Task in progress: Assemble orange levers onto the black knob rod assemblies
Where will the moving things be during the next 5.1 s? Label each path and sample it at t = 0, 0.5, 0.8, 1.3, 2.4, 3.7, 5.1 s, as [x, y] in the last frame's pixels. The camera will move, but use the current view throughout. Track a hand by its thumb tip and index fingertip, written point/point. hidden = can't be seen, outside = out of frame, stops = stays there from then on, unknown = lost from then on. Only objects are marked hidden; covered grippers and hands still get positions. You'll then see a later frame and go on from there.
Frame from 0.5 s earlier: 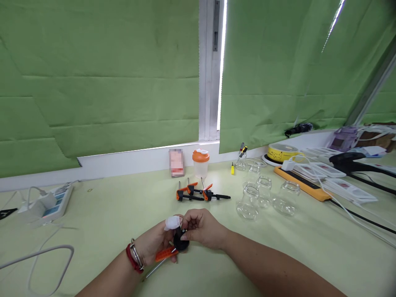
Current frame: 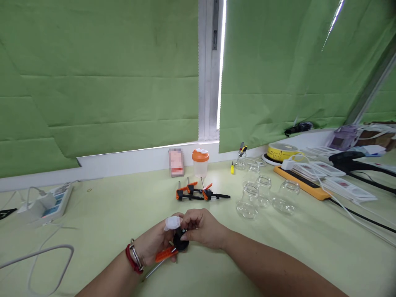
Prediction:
black knob rod assembly with orange lever: [178, 243] [177, 244] [177, 244] [177, 243] [177, 243] [178, 244] [178, 226]
left hand: [182, 220]/[186, 226] [181, 219]/[185, 226] [181, 217]/[187, 225] [182, 217]/[189, 224] [181, 217]/[185, 227] [184, 227]/[189, 227] [190, 235]/[190, 224]
right hand: [181, 241]/[184, 231] [181, 242]/[185, 230] [180, 242]/[186, 229] [180, 240]/[183, 231] [180, 240]/[185, 230] [185, 242]/[181, 234] [184, 232]/[183, 227]

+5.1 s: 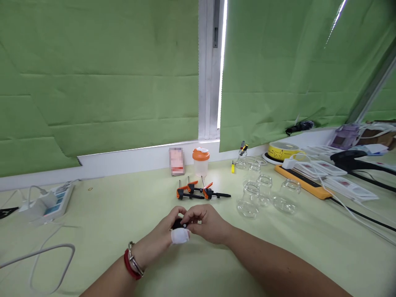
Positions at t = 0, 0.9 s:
left hand: [191, 234]/[190, 223] [193, 238]/[184, 205]
right hand: [184, 231]/[184, 226] [185, 224]/[182, 218]

